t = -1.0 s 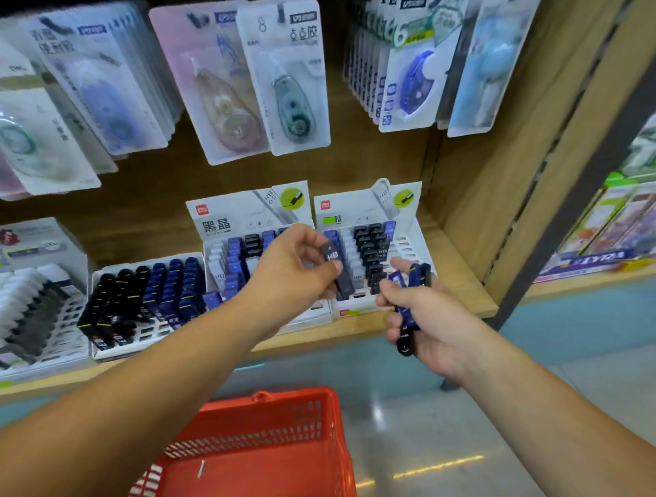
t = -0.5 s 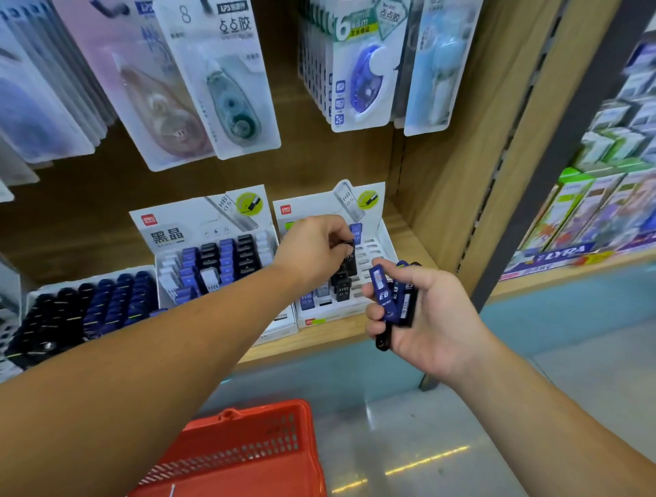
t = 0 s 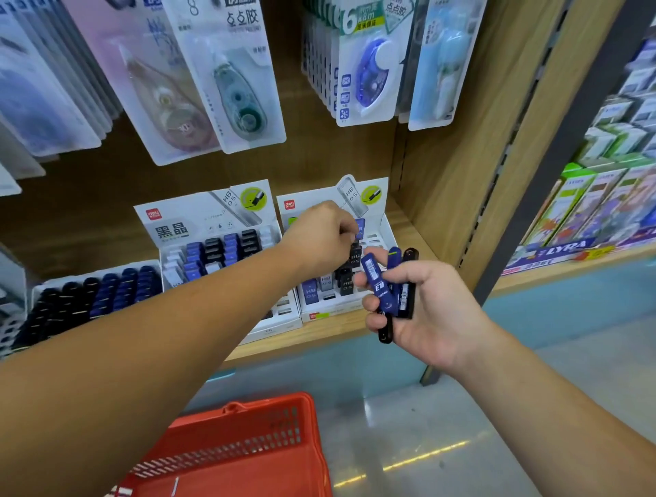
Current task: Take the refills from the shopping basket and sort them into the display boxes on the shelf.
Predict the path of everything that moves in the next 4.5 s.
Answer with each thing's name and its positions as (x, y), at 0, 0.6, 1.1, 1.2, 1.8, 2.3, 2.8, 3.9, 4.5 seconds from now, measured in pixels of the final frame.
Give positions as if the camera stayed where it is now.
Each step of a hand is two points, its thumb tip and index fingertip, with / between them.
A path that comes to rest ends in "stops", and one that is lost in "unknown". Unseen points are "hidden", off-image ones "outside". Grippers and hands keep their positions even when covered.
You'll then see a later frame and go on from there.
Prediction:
blue lead refill case: (378, 284) (162, 333) (31, 324) (14, 317) (55, 305) (72, 329) (90, 333) (90, 333) hidden
black lead refill case: (385, 323) (231, 343) (119, 342) (114, 338) (123, 342) (117, 344) (125, 326) (108, 326) (17, 328)
blue lead refill case with yellow stripe: (395, 273) (243, 302) (148, 327) (148, 331) (153, 337) (134, 313) (147, 308) (138, 315) (123, 325)
black lead refill case: (407, 288) (249, 298) hidden hidden hidden (148, 315) (165, 313) (155, 315) (135, 311)
left hand: (347, 232)/(351, 241) (154, 309)/(141, 323) (14, 319)/(19, 342) (6, 321)/(25, 322) (41, 303)/(38, 293) (75, 327)/(70, 318) (77, 326)/(78, 322) (81, 323)/(96, 307) (33, 317)/(24, 322)
right hand: (378, 279)/(360, 257) (215, 315)/(210, 307) (115, 293)/(112, 328) (104, 299)/(111, 325) (115, 315)/(110, 327) (112, 324)/(104, 328) (132, 319)/(118, 321) (125, 322)/(114, 330) (104, 321)/(100, 332)

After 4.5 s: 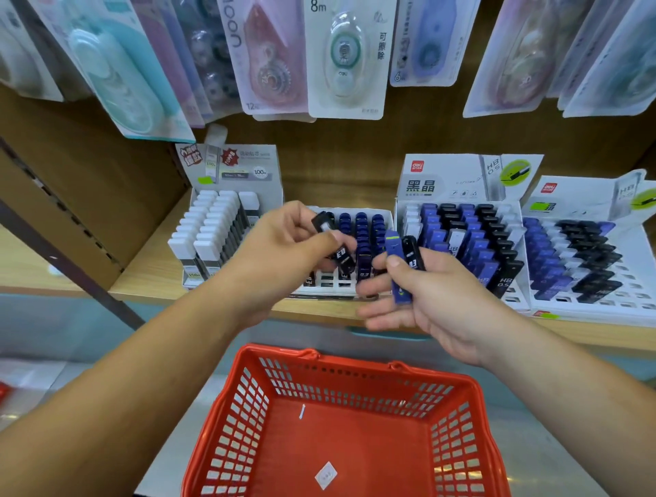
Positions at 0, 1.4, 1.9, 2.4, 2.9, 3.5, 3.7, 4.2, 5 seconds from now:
black lead refill case: (334, 244) (341, 266) (306, 266) (306, 266) (306, 266) (306, 266) (306, 266) hidden hidden
blue lead refill case with yellow stripe: (398, 267) (397, 268) (378, 260) (299, 221) (305, 235) (321, 244) (325, 248) (313, 241) hidden
black lead refill case: (414, 258) (427, 264) (422, 257) (407, 234) (381, 242) (369, 252) (359, 252) (328, 261) (332, 255)
left hand: (340, 238)/(328, 240) (341, 269)/(354, 249) (336, 249)/(352, 241) (279, 217)/(283, 217) (283, 223)/(294, 223) (308, 230)/(314, 223) (316, 234)/(323, 228) (310, 238)/(318, 231) (321, 239)/(327, 231)
right hand: (385, 259)/(370, 267) (401, 270)/(391, 264) (399, 271)/(388, 263) (388, 229)/(379, 242) (384, 220)/(359, 234) (375, 229)/(377, 224) (371, 241)/(378, 231) (330, 260)/(331, 252) (342, 240)/(344, 239)

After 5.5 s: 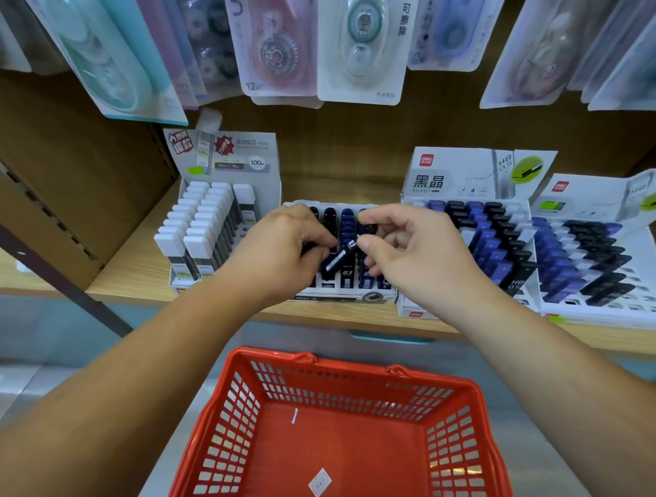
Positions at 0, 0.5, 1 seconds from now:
black lead refill case: (343, 253) (336, 263) (329, 270)
left hand: (321, 249)/(336, 243) (296, 249)/(322, 245) (296, 252)/(319, 243)
right hand: (364, 236)/(358, 217) (347, 246)/(351, 246) (339, 256)/(326, 246)

